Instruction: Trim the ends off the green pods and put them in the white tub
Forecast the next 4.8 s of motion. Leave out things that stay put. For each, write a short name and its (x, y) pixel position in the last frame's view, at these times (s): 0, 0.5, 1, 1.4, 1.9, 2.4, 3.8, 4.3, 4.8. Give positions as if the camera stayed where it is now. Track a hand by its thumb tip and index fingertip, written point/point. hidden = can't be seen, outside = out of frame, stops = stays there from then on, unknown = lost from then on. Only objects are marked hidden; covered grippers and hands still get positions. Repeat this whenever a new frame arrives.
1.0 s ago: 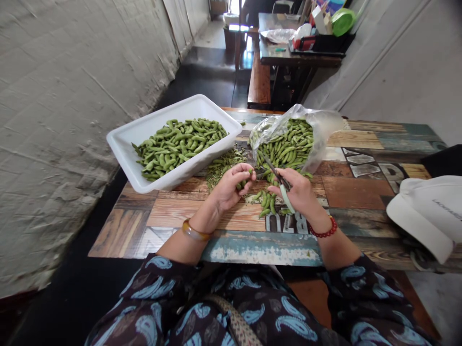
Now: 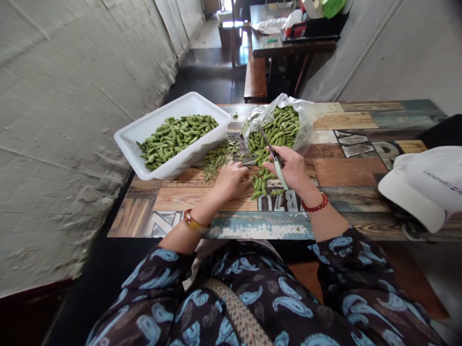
scissors with mint-green handles: (276, 159) (274, 158) (266, 167) (261, 168) (268, 161) (260, 166) (270, 161) (266, 164) (265, 168)
green bean pod: hidden hidden hidden hidden hidden hidden (252, 175) (245, 156) (248, 158)
left hand: (250, 179)/(247, 180) (254, 164)/(252, 161) (256, 160)/(254, 161) (254, 163)/(254, 166) (249, 158)/(245, 160) (248, 159)/(249, 158) (253, 176)/(253, 177) (247, 159)/(244, 162) (251, 161)/(247, 165)
right hand: (262, 162)/(265, 150) (261, 167)/(264, 152) (257, 181)/(256, 161) (255, 183)/(254, 166) (258, 172)/(260, 156) (254, 179)/(253, 160) (260, 167)/(263, 153) (257, 175)/(258, 159) (254, 178)/(256, 163)

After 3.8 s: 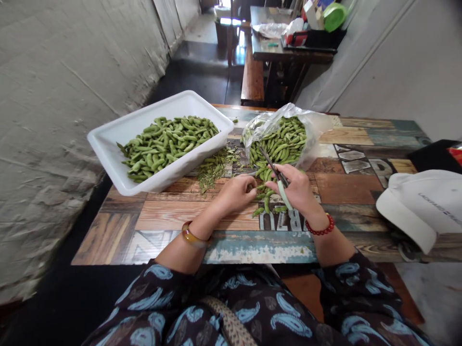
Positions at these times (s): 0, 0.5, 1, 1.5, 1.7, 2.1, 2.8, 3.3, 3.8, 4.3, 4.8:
scissors with mint-green handles: (277, 176) (272, 179) (271, 184) (274, 178) (271, 180) (269, 181) (268, 181) (268, 181) (270, 184) (281, 174) (279, 172)
green bean pod: (256, 189) (251, 170) (255, 173) (247, 169) (245, 166) (247, 170) (246, 171) (246, 170) (248, 170) hidden hidden
green bean pod: hidden hidden hidden hidden hidden hidden hidden hidden hidden (259, 194) (259, 176)
left hand: (256, 190)/(256, 192) (254, 175)/(249, 177) (258, 177)/(252, 180) (251, 173)/(248, 172) (251, 170)/(248, 168) (251, 172)/(246, 169) (252, 175)/(250, 171) (252, 175)/(250, 171) (250, 174)/(249, 171) (261, 186)/(258, 191) (260, 178)/(256, 183)
right hand: (266, 182)/(269, 166) (262, 190)/(264, 173) (259, 194)/(261, 177) (262, 186)/(263, 173) (260, 191)/(261, 173) (259, 195)/(260, 174) (258, 197)/(258, 174) (259, 196)/(258, 174) (260, 192)/(260, 174) (267, 180)/(270, 164) (267, 180)/(270, 165)

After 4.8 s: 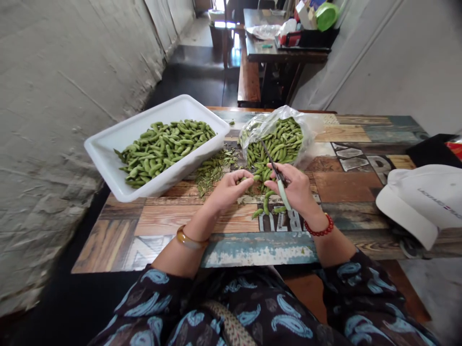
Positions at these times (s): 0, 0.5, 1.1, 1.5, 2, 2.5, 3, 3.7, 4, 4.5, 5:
scissors with mint-green handles: (276, 174) (268, 183) (270, 186) (271, 180) (269, 183) (278, 176) (281, 177) (268, 183) (267, 185) (267, 186) (266, 181)
green bean pod: (256, 178) (245, 176) (245, 176) (243, 168) (248, 175) (245, 171) hidden hidden hidden hidden hidden
green bean pod: hidden hidden hidden hidden hidden hidden (264, 206) (238, 175) (238, 178) (238, 177) (238, 172)
left hand: (257, 181)/(253, 185) (253, 176)/(249, 181) (254, 178)/(250, 182) (243, 171)/(237, 169) (251, 176)/(245, 174) (245, 173)/(241, 172) (261, 214)/(258, 213) (254, 177)/(249, 175) (256, 180)/(254, 177) (254, 180)/(249, 179) (249, 174)/(241, 171)
right hand: (264, 182)/(267, 166) (257, 198)/(258, 177) (258, 198)/(257, 181) (258, 193)/(262, 172) (257, 197)/(259, 177) (264, 184)/(265, 170) (266, 181)/(268, 166) (257, 199)/(258, 177) stops

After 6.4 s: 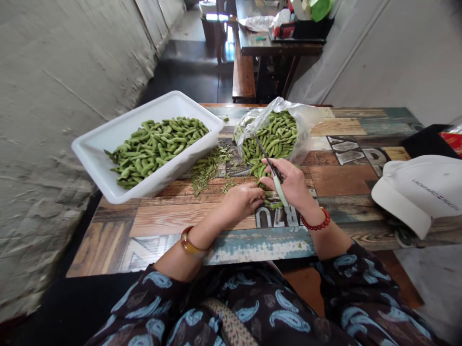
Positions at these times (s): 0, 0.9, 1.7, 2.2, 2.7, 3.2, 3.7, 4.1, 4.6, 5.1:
scissors with mint-green handles: (273, 172) (263, 179) (263, 180) (270, 173) (264, 178) (270, 174) (280, 166) (295, 157) (303, 152) (322, 146)
green bean pod: (265, 199) (242, 174) (235, 175) (239, 166) (238, 170) (233, 169) (181, 130) hidden hidden hidden
handful of green pods: hidden hidden hidden hidden hidden hidden hidden hidden (273, 142) (284, 138)
left hand: (262, 200)/(264, 204) (249, 174)/(246, 175) (250, 176)/(249, 177) (240, 167)/(236, 165) (244, 172)/(240, 168) (235, 170)/(234, 164) (192, 131)/(190, 126) (247, 164)/(246, 154) (266, 176)/(270, 173) (285, 155)/(291, 133)
right hand: (259, 179)/(261, 163) (253, 193)/(253, 171) (252, 195)/(253, 172) (256, 186)/(260, 165) (252, 194)/(254, 172) (257, 183)/(260, 166) (265, 173)/(268, 159) (279, 162)/(281, 149) (289, 156)/(290, 144) (307, 146)/(306, 138)

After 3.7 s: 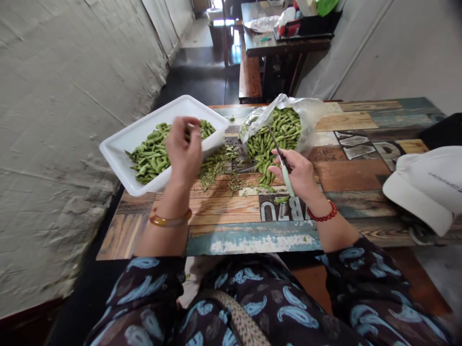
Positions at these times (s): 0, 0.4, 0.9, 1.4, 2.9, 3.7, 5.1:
scissors with mint-green handles: (282, 161) (297, 151) (305, 146) (324, 139) (309, 143) (298, 152) (315, 143)
handful of green pods: hidden hidden (276, 138) (287, 134) (263, 148) (255, 178) (263, 175)
left hand: (199, 130)/(197, 125) (251, 160)/(250, 150) (271, 172)/(274, 169) (289, 151)/(294, 129) (265, 151)/(272, 144) (246, 164)/(247, 166) (274, 179)/(281, 176)
right hand: (268, 167)/(271, 154) (281, 157)/(283, 145) (290, 150)/(292, 139) (308, 140)/(308, 132) (293, 148)/(295, 139) (285, 155)/(287, 144) (300, 145)/(301, 134)

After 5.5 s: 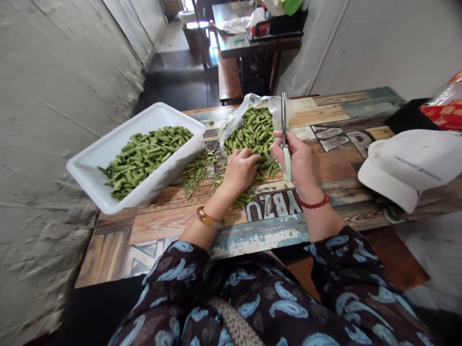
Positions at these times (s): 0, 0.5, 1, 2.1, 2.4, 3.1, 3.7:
scissors with mint-green handles: (285, 143) (278, 146) (256, 165) (262, 159) (262, 157) (264, 157) (267, 155)
handful of green pods: (246, 194) (246, 194) (246, 194) (246, 194) (246, 194) (243, 184) (242, 195)
green bean pod: (260, 161) (250, 164) (241, 172) (202, 157) (174, 148) hidden hidden
left hand: (254, 165)/(260, 159) (244, 165)/(243, 170) (234, 173)/(232, 185) (203, 164)/(208, 173) (181, 157)/(185, 165) (246, 191)/(239, 166) (219, 170)/(218, 158)
right hand: (270, 146)/(272, 135) (264, 153)/(265, 140) (243, 175)/(242, 163) (250, 167)/(250, 158) (250, 165)/(251, 157) (252, 164)/(252, 154) (254, 160)/(255, 151)

